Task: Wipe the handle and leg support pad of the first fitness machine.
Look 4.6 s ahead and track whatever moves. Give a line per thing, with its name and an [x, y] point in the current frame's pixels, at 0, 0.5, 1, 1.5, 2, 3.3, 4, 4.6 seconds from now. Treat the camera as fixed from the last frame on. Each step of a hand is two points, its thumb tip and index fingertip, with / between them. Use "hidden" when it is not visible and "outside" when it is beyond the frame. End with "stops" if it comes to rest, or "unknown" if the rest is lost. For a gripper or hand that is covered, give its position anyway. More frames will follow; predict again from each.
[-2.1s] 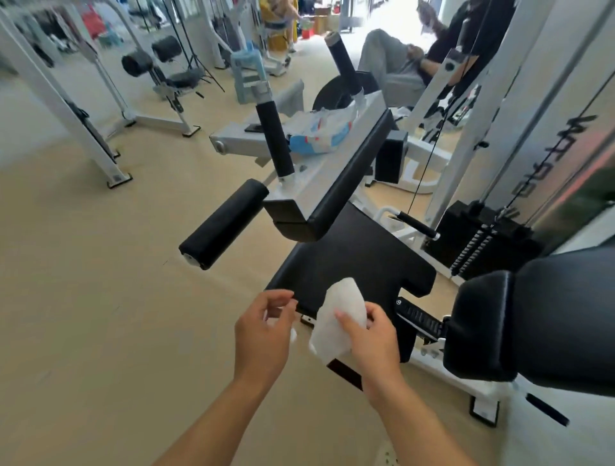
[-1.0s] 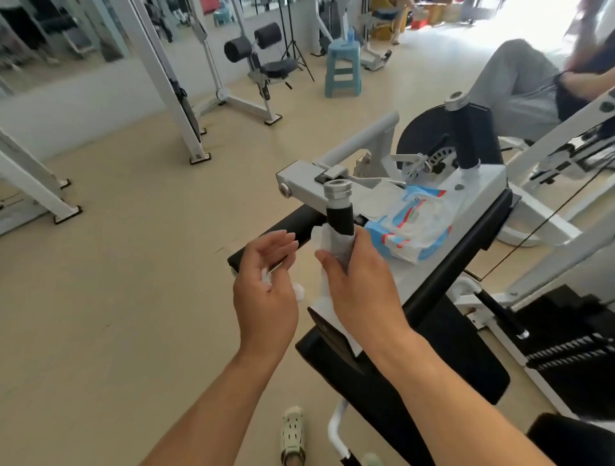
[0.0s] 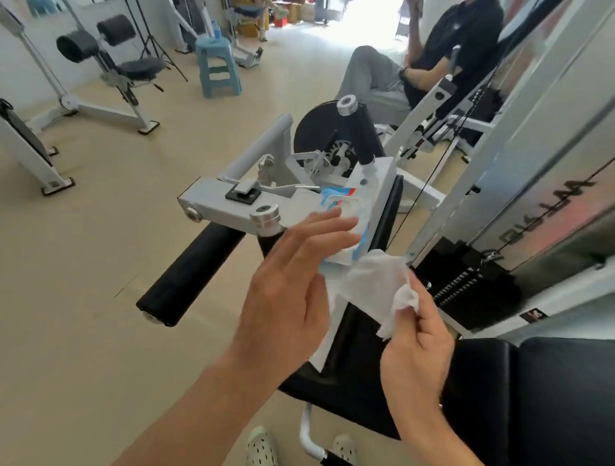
white wet wipe: [375, 286] [373, 277] [390, 250] [406, 180] [388, 242] [397, 144] [357, 141] [358, 151]
left hand: [306, 261]/[351, 232] [348, 259]/[375, 231] [349, 255]/[375, 241] [355, 253]/[375, 240] [348, 253]/[371, 238] [252, 179]/[251, 178] [319, 156]/[317, 148] [308, 166]/[308, 163]
right hand: [399, 297]/[405, 263] [357, 295]/[370, 269] [383, 256]/[391, 242] [393, 183]/[404, 175] [384, 250]/[392, 232] [412, 122]/[413, 122] [351, 141]/[356, 131] [350, 150]/[363, 138]

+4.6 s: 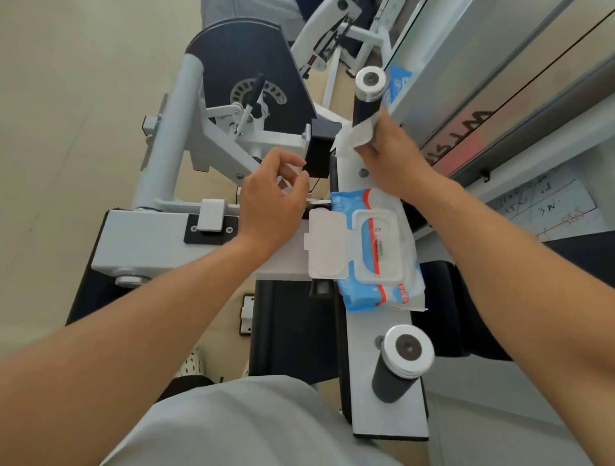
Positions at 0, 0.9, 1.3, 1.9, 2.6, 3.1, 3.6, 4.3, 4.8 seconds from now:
white wet wipe: [357, 135] hidden hidden [322, 156] [325, 169] [309, 180] [211, 272] [337, 341] [316, 342]
white wet wipe: hidden hidden hidden hidden hidden hidden [236, 197] [205, 432] [180, 451]
left hand: [301, 170]/[300, 166] [254, 163]/[245, 143] [250, 160]/[240, 139] [242, 156]/[228, 132] [241, 155]/[225, 129] [238, 156]/[224, 130] [234, 158]/[228, 150] [201, 387]/[196, 386] [178, 403]/[173, 405]
right hand: [350, 137]/[357, 114] [325, 185]/[325, 182] [335, 195]/[338, 189] [314, 200]/[302, 187] [324, 202]/[308, 185] [305, 169]/[301, 166] [232, 251]/[199, 255] [290, 407]/[293, 336] [298, 367]/[307, 303]

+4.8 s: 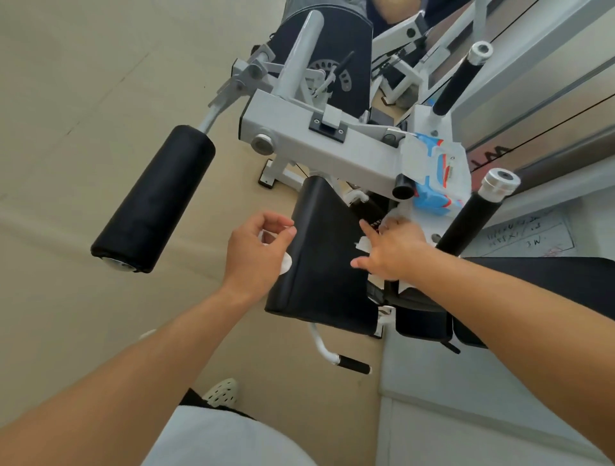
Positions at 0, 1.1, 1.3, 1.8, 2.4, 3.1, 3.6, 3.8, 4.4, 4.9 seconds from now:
white wet wipe: [369, 246] [339, 301] [309, 253] [291, 283] [311, 205] [302, 237] [316, 190] [308, 184] [300, 254] [131, 287]
white wet wipe: [283, 261] [232, 262] [220, 264] [242, 285] [249, 278] [256, 271] hidden hidden hidden [50, 315]
left hand: [291, 227]/[290, 224] [243, 232]/[242, 228] [233, 237]/[233, 234] [255, 264]/[257, 262] [276, 234]/[278, 230] [263, 254]/[263, 248] [260, 255]/[262, 247] [250, 255]/[251, 248] [193, 310]/[195, 302] [69, 287]/[69, 281]
right hand: [353, 258]/[365, 219] [344, 287]/[341, 290] [316, 255]/[311, 254] [269, 296]/[272, 282] [300, 213]/[301, 191] [284, 249]/[283, 223] [300, 198]/[303, 179] [300, 193]/[303, 178] [280, 262]/[276, 264] [156, 269]/[141, 269]

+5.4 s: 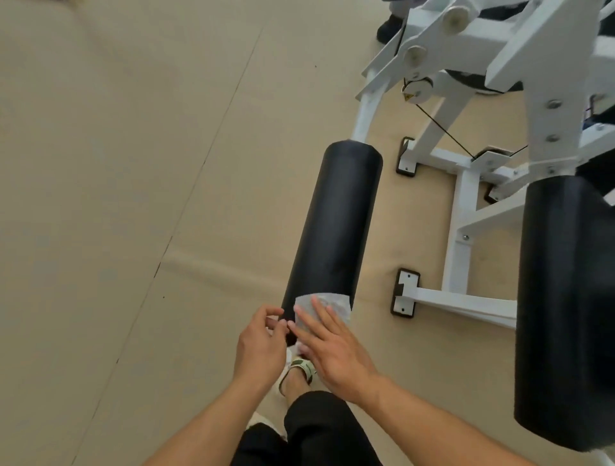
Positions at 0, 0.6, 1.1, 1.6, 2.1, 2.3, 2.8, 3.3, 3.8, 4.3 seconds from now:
white wet wipe: [323, 309] [311, 299] [342, 222] [332, 227] [335, 218] [310, 291] [338, 187] [313, 245] [306, 309] [296, 304]
white wet wipe: [293, 433] [291, 350] [300, 343] [304, 373] [308, 372] [308, 371] [311, 377] [307, 371] [304, 365] [311, 375]
black cylindrical leg roller pad: [333, 235] [329, 243] [341, 250] [335, 253] [335, 249] [334, 252] [333, 251] [332, 252] [336, 250] [332, 253]
left hand: [281, 321]/[284, 312] [330, 351]/[275, 297] [329, 342]/[289, 304] [300, 323]/[287, 326] [273, 336]/[279, 330] [272, 340]/[280, 329] [296, 332]/[285, 328] [297, 329]/[279, 327] [278, 328]/[284, 322] [280, 341]/[277, 328]
right hand: [302, 341]/[290, 319] [306, 329]/[290, 313] [326, 238]/[320, 219] [326, 229]/[316, 215] [330, 217]/[322, 195] [309, 298]/[297, 275] [333, 186]/[329, 168] [315, 256]/[305, 243] [314, 340]/[295, 327] [304, 317]/[294, 305]

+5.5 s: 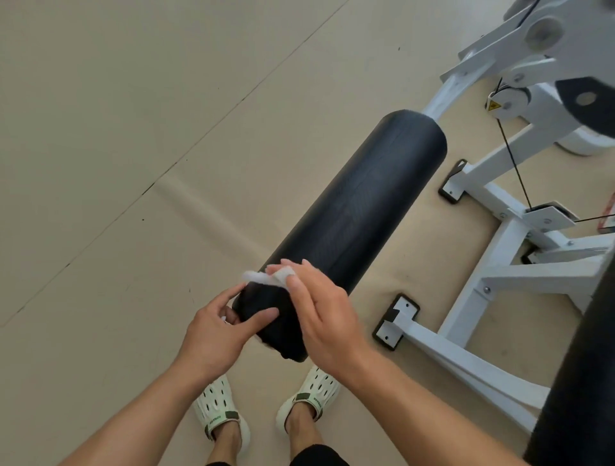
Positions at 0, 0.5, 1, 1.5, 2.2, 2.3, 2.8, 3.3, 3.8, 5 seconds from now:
white wet wipe: [272, 278] [339, 236] [268, 306] [246, 288] [205, 292] [216, 295] [232, 324] [232, 301] [225, 299] [222, 296]
white wet wipe: hidden [249, 362] [243, 368] [243, 342] [285, 299] [287, 293] [280, 296] [300, 281] [303, 279] [302, 248]
left hand: [272, 307]/[253, 285] [268, 295]/[268, 294] [258, 304]/[268, 313] [238, 286]/[255, 277] [198, 307]/[192, 295] [207, 309]/[216, 280] [260, 290]/[270, 300] [272, 289]/[245, 259] [255, 280]/[249, 268] [222, 288]/[230, 290]
right hand: [296, 271]/[269, 267] [358, 237]/[348, 242] [308, 283]/[285, 283] [280, 294]/[310, 281] [296, 300]/[311, 285] [296, 298]/[315, 264] [302, 288]/[299, 287] [353, 263]/[335, 260] [356, 271]/[354, 258] [300, 267]/[287, 244]

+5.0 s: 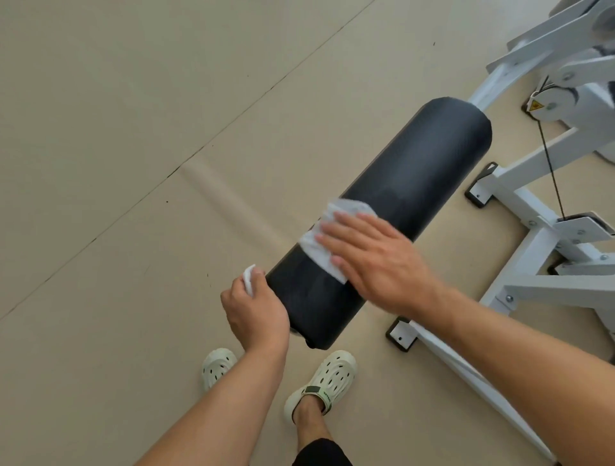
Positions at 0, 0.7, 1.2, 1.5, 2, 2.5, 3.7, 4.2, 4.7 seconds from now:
white wet wipe: [250, 279] [245, 273] [256, 260] [269, 254] [268, 252] [271, 266] [268, 255] [271, 261] [288, 261]
white wet wipe: [336, 235] [391, 159] [398, 161] [374, 192] [438, 132] [452, 148] [418, 155] [399, 157] [387, 185]
left hand: [251, 270]/[258, 274] [257, 268]/[261, 276] [276, 246]/[270, 255] [278, 245]/[279, 258] [276, 244]/[279, 262] [279, 254]/[282, 273] [270, 252]/[280, 243] [264, 274]/[286, 248] [282, 281]/[296, 246]
right hand: [334, 254]/[320, 231] [370, 165]/[362, 165] [391, 166]/[377, 151] [364, 223]/[346, 204] [415, 150]/[406, 130] [440, 164]/[442, 135] [405, 163]/[394, 147] [392, 169]/[380, 154] [384, 206]/[375, 181]

